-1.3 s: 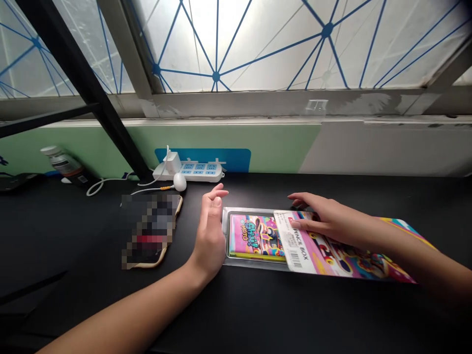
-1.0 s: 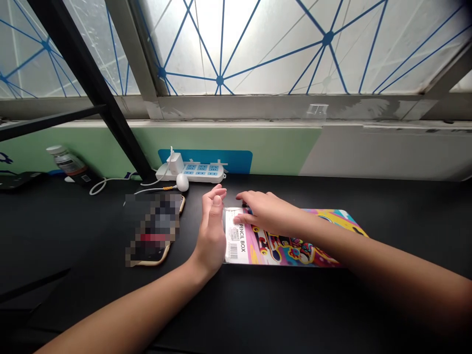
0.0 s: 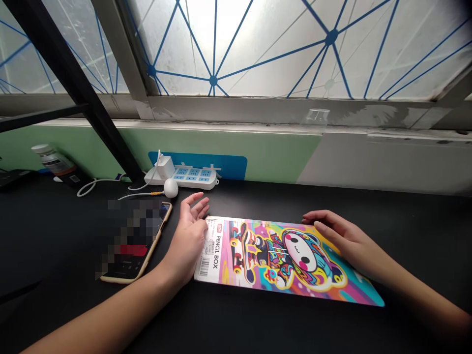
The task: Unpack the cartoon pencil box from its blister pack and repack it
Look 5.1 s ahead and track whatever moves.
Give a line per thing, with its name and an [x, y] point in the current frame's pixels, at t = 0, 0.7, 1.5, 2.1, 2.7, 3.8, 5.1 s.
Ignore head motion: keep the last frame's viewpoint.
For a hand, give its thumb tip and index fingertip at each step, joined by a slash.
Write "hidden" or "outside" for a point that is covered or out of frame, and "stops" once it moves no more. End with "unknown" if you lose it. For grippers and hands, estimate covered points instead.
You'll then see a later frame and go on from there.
colorful cartoon backing card: [280, 258] [283, 262] [274, 245] [269, 280] [271, 277] [276, 243] [270, 241]
clear plastic blister tray: hidden hidden [274, 222] [261, 249] [264, 247] [272, 264] hidden
green cartoon pencil box: hidden hidden [273, 223] [260, 246] [263, 245] [270, 260] hidden
left hand: [209, 223]/[203, 196] [211, 217]/[201, 200] [196, 201]/[206, 215] [236, 269]/[242, 221] [230, 259]/[251, 222] [234, 251]/[236, 244] [241, 275]/[242, 217]
right hand: [313, 222]/[305, 221] [309, 240]/[309, 231] [341, 244]/[354, 243] [321, 283]/[318, 285] [306, 274]/[299, 221] [318, 270]/[304, 258] [230, 292]/[224, 240]

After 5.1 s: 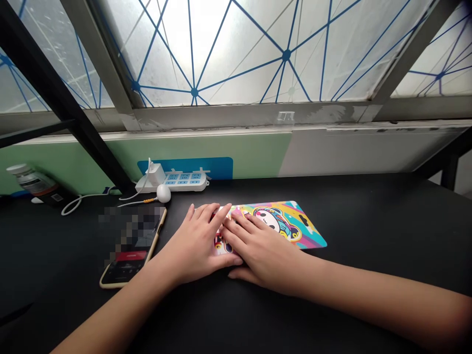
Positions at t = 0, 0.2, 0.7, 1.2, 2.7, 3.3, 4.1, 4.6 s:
colorful cartoon backing card: [258, 224] [257, 225] [259, 226] [298, 224] [322, 268] [261, 263] stops
clear plastic blister tray: hidden hidden hidden [224, 233] [231, 213] [245, 217] [239, 219] [239, 218]
green cartoon pencil box: hidden hidden hidden [226, 232] [229, 211] [241, 216] [235, 216] [233, 216]
left hand: [237, 257]/[232, 208] [236, 260]/[229, 206] [238, 260]/[227, 206] [239, 262]/[229, 209] [224, 219]/[222, 202] [228, 226]/[231, 211] [223, 223]/[222, 203] [217, 225]/[216, 198]
right hand: [229, 274]/[219, 231] [223, 277]/[215, 229] [244, 283]/[223, 226] [296, 267]/[271, 224] [286, 299]/[247, 274] [213, 306]/[209, 288] [250, 225]/[253, 207] [253, 219]/[258, 205]

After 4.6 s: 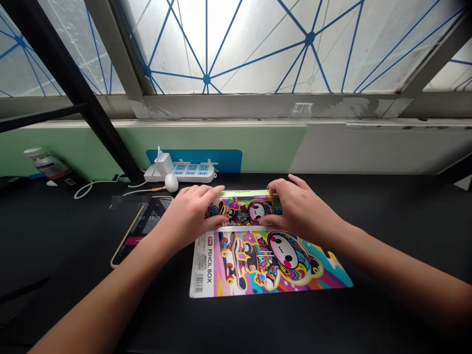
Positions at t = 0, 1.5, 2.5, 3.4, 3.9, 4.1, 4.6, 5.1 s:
green cartoon pencil box: [242, 208] [275, 272] [273, 268] [257, 261] [261, 267] [262, 273] [265, 268] [264, 260]
left hand: [225, 216]/[226, 189] [214, 292]/[203, 228] [216, 272]/[223, 245] [213, 283]/[200, 224] [197, 271]/[209, 237] [192, 278]/[206, 238] [198, 277]/[204, 236] [211, 286]/[199, 228]
right hand: [262, 213]/[268, 199] [328, 224]/[325, 241] [325, 250]/[325, 260] [254, 246]/[253, 240] [280, 280]/[274, 269] outside/[305, 321] [330, 294]/[312, 237] [320, 283]/[314, 234]

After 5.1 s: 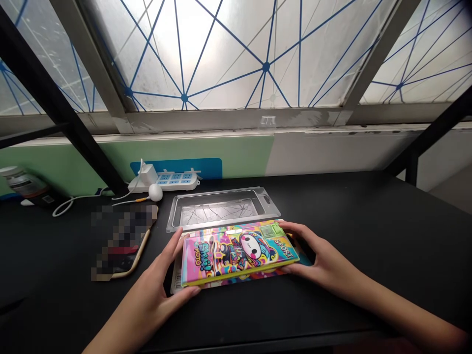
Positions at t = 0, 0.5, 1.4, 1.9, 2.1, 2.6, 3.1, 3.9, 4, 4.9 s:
colorful cartoon backing card: [247, 278] [247, 278] [237, 253] [241, 252] [250, 258] [255, 275] [296, 233] [304, 230] [304, 230] [294, 243]
clear plastic blister tray: [221, 208] [221, 208] [223, 204] [224, 203] [218, 202] [217, 204] [213, 225] [209, 227] [209, 228] [222, 234]
green cartoon pencil box: [237, 253] [225, 191] [221, 205] [220, 204] [214, 203] [212, 204] [212, 226] [207, 227] [207, 228] [218, 233]
left hand: [191, 281]/[179, 230] [203, 202]/[187, 174] [209, 220]/[205, 196] [209, 223]/[207, 200] [207, 218]/[202, 200] [206, 212]/[205, 200] [213, 223]/[208, 225] [226, 236]/[229, 214] [227, 237]/[229, 214] [239, 237]/[243, 220]
right hand: [284, 267]/[280, 226] [261, 205]/[262, 184] [253, 243]/[244, 230] [243, 271]/[236, 231] [243, 252]/[244, 232] [248, 243]/[261, 238] [277, 207]/[290, 215] [274, 214]/[279, 216] [276, 213]/[280, 214] [260, 218]/[265, 221]

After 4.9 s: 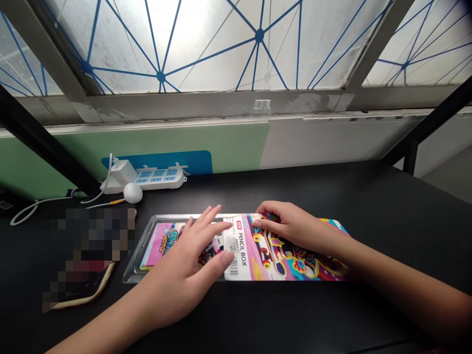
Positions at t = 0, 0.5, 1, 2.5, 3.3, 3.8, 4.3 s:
colorful cartoon backing card: [291, 248] [308, 235] [291, 236] [242, 238] [212, 234] [232, 255] [238, 252]
clear plastic blister tray: [205, 248] [236, 244] [217, 247] hidden [213, 217] [227, 227] [232, 227]
green cartoon pencil box: [201, 246] [210, 245] [210, 245] hidden [212, 222] [227, 226] [232, 226]
left hand: [227, 250]/[232, 226] [160, 199]/[179, 195] [128, 197]/[156, 197] [179, 218]/[172, 198] [121, 199]/[161, 215] [208, 252]/[209, 212] [206, 251]/[210, 215]
right hand: [253, 221]/[259, 223] [275, 214]/[270, 207] [232, 223]/[229, 199] [257, 208]/[264, 209] [270, 224]/[271, 228] [261, 247]/[245, 246] [265, 243]/[250, 202]

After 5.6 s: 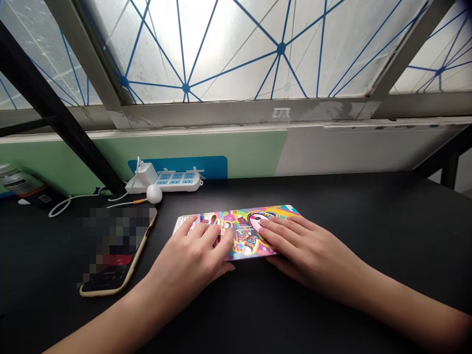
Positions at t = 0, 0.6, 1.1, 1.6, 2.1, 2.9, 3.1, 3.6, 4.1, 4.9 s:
colorful cartoon backing card: [243, 232] [247, 238] [249, 236] [245, 235] [252, 238] [288, 236] [289, 237] [278, 228] [325, 232] [316, 231]
clear plastic blister tray: hidden hidden hidden hidden hidden [213, 254] [190, 223] [184, 221] [232, 235] [222, 232]
green cartoon pencil box: hidden hidden hidden hidden hidden [214, 251] [216, 247] [223, 240] [229, 233] [220, 230]
left hand: [227, 259]/[231, 240] [237, 274]/[228, 217] [230, 275]/[227, 216] [232, 274]/[222, 213] [235, 277]/[226, 214] [228, 272]/[224, 218] [226, 269]/[230, 220] [219, 253]/[222, 212] [203, 252]/[214, 219] [228, 245]/[224, 214]
right hand: [272, 250]/[258, 235] [264, 277]/[245, 240] [233, 292]/[218, 235] [230, 298]/[211, 234] [254, 302]/[226, 237] [264, 278]/[254, 237] [240, 283]/[230, 232] [232, 255]/[216, 227] [291, 243]/[265, 227] [279, 242]/[256, 226]

